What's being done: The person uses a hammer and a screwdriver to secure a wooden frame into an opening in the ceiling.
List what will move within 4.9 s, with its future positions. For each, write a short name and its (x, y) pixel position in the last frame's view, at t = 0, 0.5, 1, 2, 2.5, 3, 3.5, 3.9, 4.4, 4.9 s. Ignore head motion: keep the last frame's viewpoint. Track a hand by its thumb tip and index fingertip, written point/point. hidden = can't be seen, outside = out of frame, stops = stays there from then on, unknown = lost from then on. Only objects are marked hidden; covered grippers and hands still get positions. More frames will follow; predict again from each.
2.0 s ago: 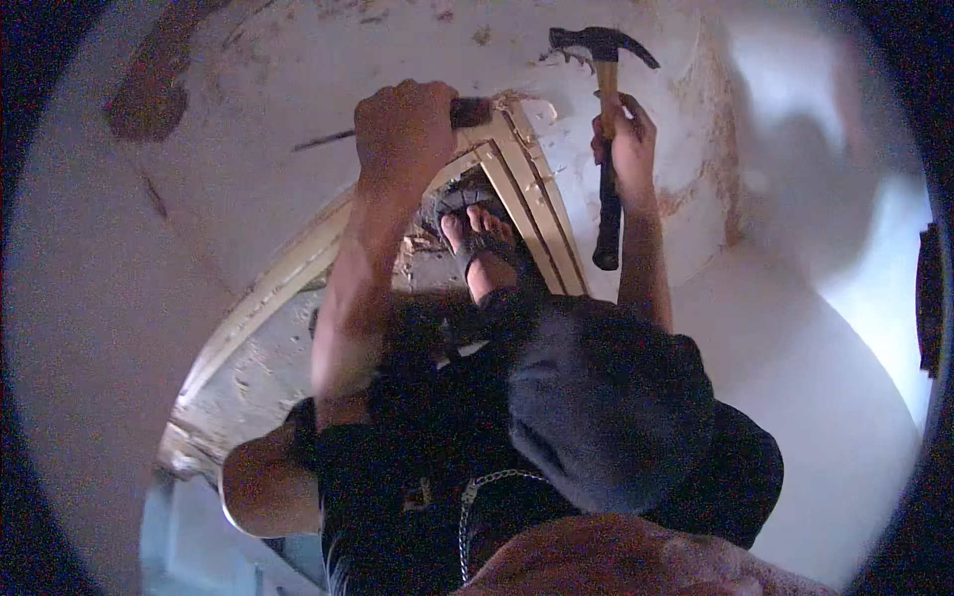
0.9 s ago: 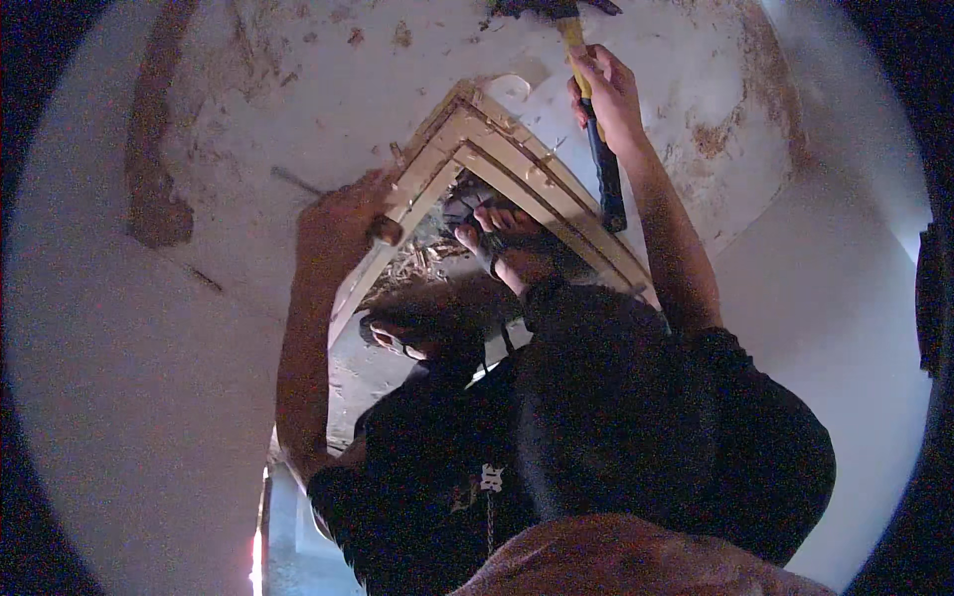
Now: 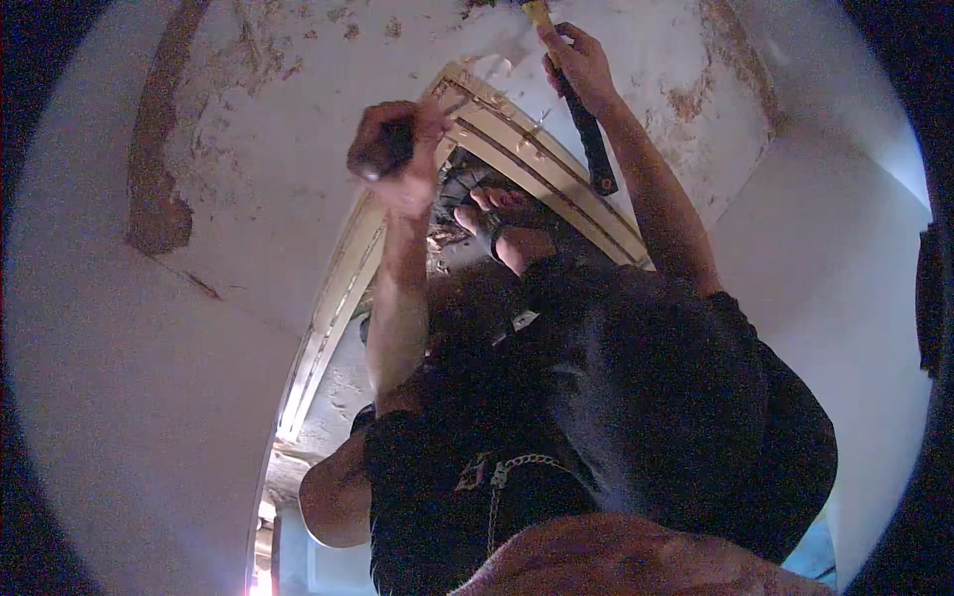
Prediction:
claw hammer with yellow and black handle: (566, 82) (562, 79) (655, 145) (668, 280) (635, 272) (631, 295) (623, 291) (635, 314) (634, 311) (647, 317)
screwdriver with dark handle: (413, 136) (512, 184) (557, 202) (593, 205) (573, 183) (575, 178) (554, 152) (577, 192) (564, 161) (586, 200)
left hand: (433, 112)/(422, 112) (541, 194)/(541, 179) (585, 232)/(591, 223) (624, 218)/(624, 214) (607, 197)/(602, 193) (609, 195)/(608, 190) (588, 174)/(585, 165) (608, 215)/(607, 209) (593, 180)/(594, 170) (614, 229)/(624, 216)
right hand: (544, 32)/(541, 41) (537, 33)/(540, 44) (656, 123)/(650, 120) (667, 278)/(668, 273) (639, 267)/(631, 256) (646, 274)/(632, 277) (632, 277)/(622, 276) (646, 305)/(636, 300) (643, 302)/(633, 293) (652, 312)/(644, 308)

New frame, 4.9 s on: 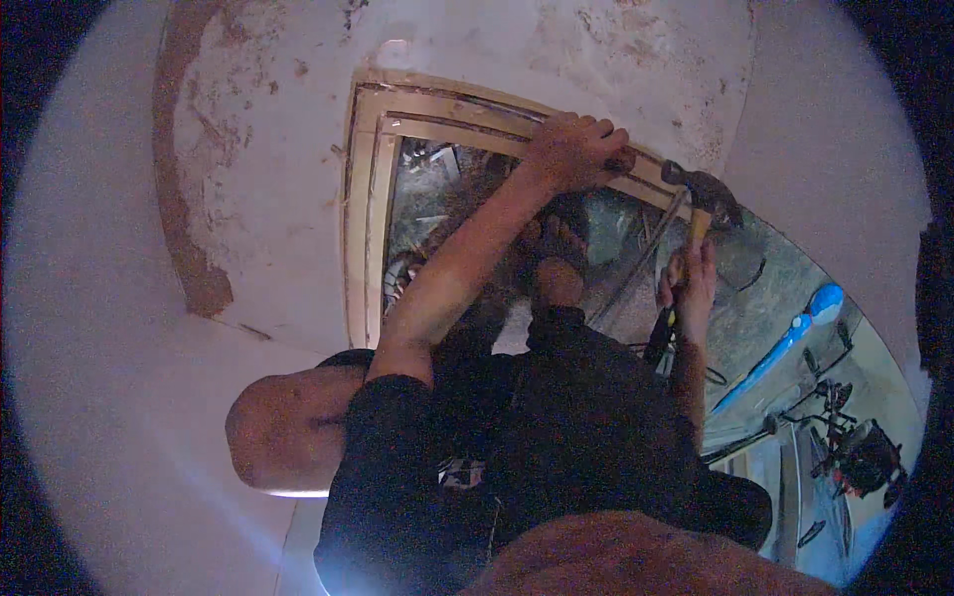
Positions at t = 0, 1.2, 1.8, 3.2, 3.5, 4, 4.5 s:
claw hammer with yellow and black handle: (692, 253) (677, 258) (650, 243) (658, 240) (643, 238) (685, 252) (692, 258)
screwdriver with dark handle: (563, 139) (563, 140) (535, 131) (538, 128) (521, 117) (558, 141) (555, 145)
left hand: (611, 159)/(615, 140) (611, 159)/(611, 147) (584, 148)/(577, 137) (584, 153)/(584, 136) (572, 131)/(569, 122) (607, 167)/(604, 149) (599, 178)/(595, 155)
right hand: (694, 245)/(686, 244) (681, 246)/(673, 240) (652, 229)/(643, 225) (667, 228)/(661, 217) (651, 224)/(640, 222) (688, 242)/(681, 227) (697, 245)/(688, 240)

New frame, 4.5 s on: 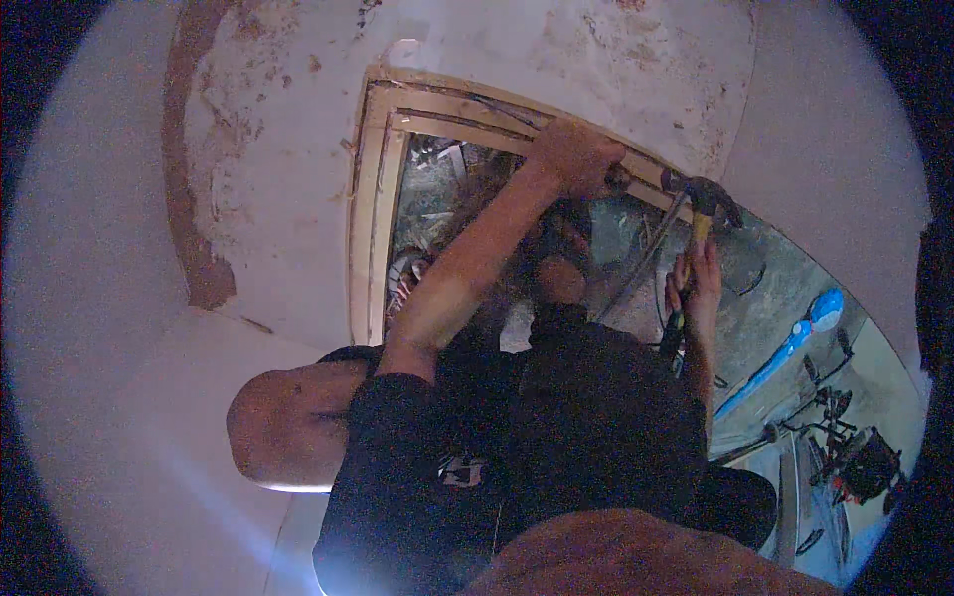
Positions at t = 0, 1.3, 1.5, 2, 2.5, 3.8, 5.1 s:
claw hammer with yellow and black handle: (695, 261) (686, 267) (670, 262) (668, 265) (675, 265) (688, 252) (666, 256)
screwdriver with dark handle: (563, 146) (564, 135) (561, 132) (564, 127) (572, 142) (552, 133) (548, 128)
left hand: (606, 180)/(602, 157) (614, 162)/(611, 144) (612, 158)/(608, 143) (614, 143)/(608, 135) (614, 166)/(610, 156) (595, 162)/(596, 143) (599, 160)/(592, 133)
right hand: (700, 247)/(691, 243) (692, 253)/(684, 245) (675, 254)/(664, 244) (672, 258)/(663, 251) (680, 254)/(672, 253) (691, 242)/(683, 229) (679, 237)/(664, 236)

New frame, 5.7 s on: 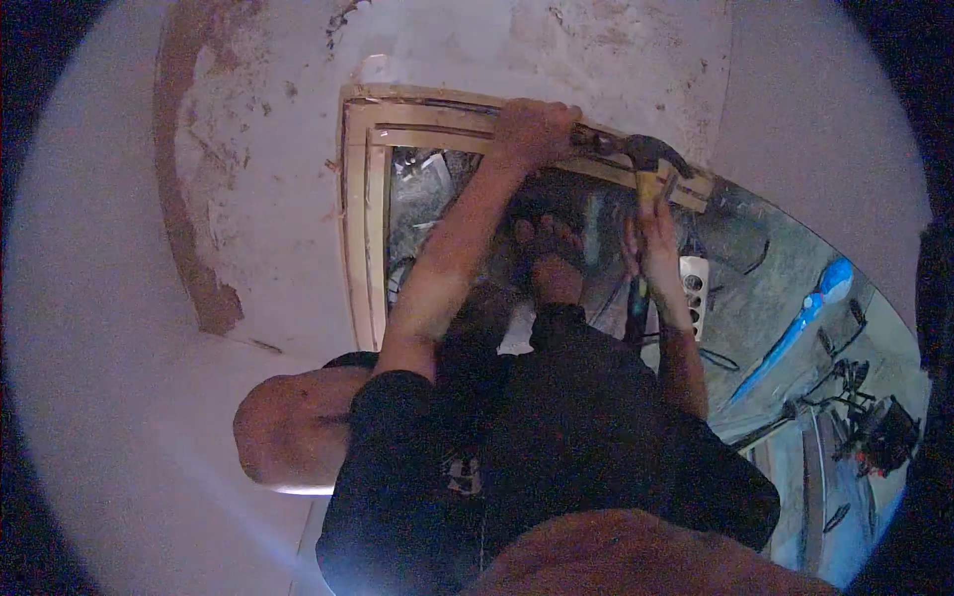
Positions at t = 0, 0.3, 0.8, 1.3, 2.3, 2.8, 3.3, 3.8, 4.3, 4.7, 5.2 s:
claw hammer with yellow and black handle: (645, 223) (659, 218) (670, 224) (649, 226) (674, 221) (653, 214) (676, 222) (630, 210) (679, 228) (636, 214) (662, 215)
screwdriver with dark handle: (522, 121) (492, 117) (521, 131) (513, 123) (526, 122) (521, 122) (522, 122) (501, 118) (516, 124) (502, 118) (496, 115)
left hand: (562, 135)/(559, 120) (546, 132)/(539, 114) (575, 149)/(570, 135) (566, 143)/(560, 128) (578, 142)/(571, 124) (565, 146)/(563, 127) (564, 137)/(559, 124) (549, 127)/(546, 114) (569, 134)/(555, 119) (565, 129)/(550, 118) (545, 132)/(533, 113)
right hand: (644, 206)/(637, 207) (661, 205)/(649, 195) (672, 221)/(662, 209) (652, 214)/(637, 214) (669, 210)/(663, 196) (666, 203)/(660, 189) (673, 200)/(654, 207) (634, 195)/(627, 196) (686, 210)/(674, 210) (652, 201)/(639, 202) (656, 196)/(638, 204)

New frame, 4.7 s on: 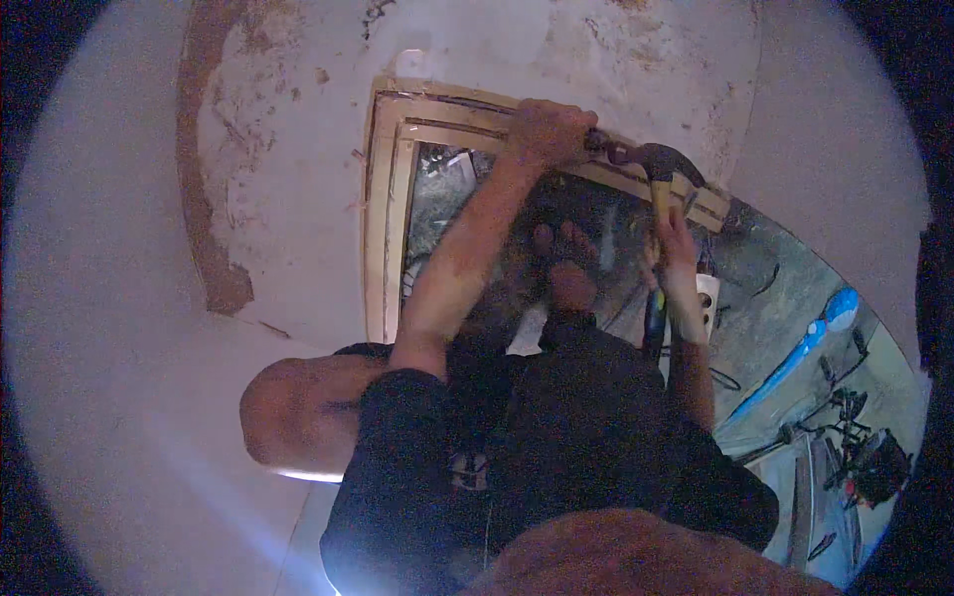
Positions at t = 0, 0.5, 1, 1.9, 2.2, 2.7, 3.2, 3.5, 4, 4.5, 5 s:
claw hammer with yellow and black handle: (660, 232) (685, 236) (670, 240) (691, 234) (687, 229) (672, 224) (634, 209) (664, 212) (660, 215) (648, 200) (626, 188)
screwdriver with dark handle: (540, 124) (534, 120) (544, 127) (539, 124) (537, 118) (524, 121) (500, 113) (494, 108) stops
left hand: (600, 142)/(586, 129) (580, 142)/(571, 122) (590, 157)/(584, 133) (582, 154)/(578, 132) (587, 145)/(580, 126) (567, 141)/(564, 125) (552, 139)/(543, 114) (542, 131)/(530, 110) (540, 133)/(527, 110) stops
right hand: (677, 222)/(664, 221) (682, 217)/(663, 223) (676, 230)/(666, 217) (683, 217)/(671, 217) (684, 213)/(669, 206) (666, 205)/(656, 192) (640, 202)/(647, 178) (651, 199)/(646, 182) (656, 200)/(646, 190) (635, 178)/(629, 183) (620, 184)/(623, 173)

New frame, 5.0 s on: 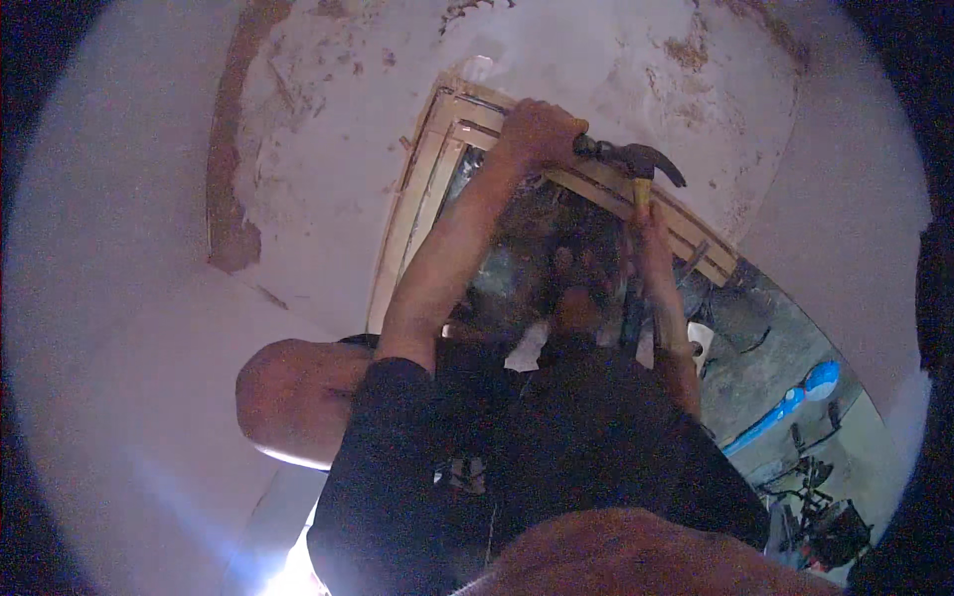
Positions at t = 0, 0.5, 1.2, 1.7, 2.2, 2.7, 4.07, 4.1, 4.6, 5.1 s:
claw hammer with yellow and black handle: (641, 228) (651, 235) (666, 250) (670, 259) (684, 254) (685, 256) (649, 229) (649, 231) (681, 240) (637, 216)
screwdriver with dark handle: (532, 125) (524, 125) (456, 88) (553, 152) (575, 136) (562, 139) (552, 135) (550, 135) (556, 128) (534, 130)
left hand: (568, 158)/(568, 137) (565, 147)/(560, 131) (473, 78)/(456, 83) (612, 174)/(589, 162) (618, 151)/(609, 143) (598, 166)/(604, 149) (591, 150)/(589, 138) (588, 149)/(588, 137) (585, 146)/(580, 137) (579, 151)/(576, 133)
right hand: (638, 223)/(641, 214) (648, 216)/(644, 217) (665, 239)/(659, 233) (674, 248)/(664, 239) (688, 252)/(704, 238) (678, 245)/(667, 241) (650, 228)/(666, 215) (656, 228)/(667, 218) (654, 233)/(667, 216) (640, 213)/(657, 203)

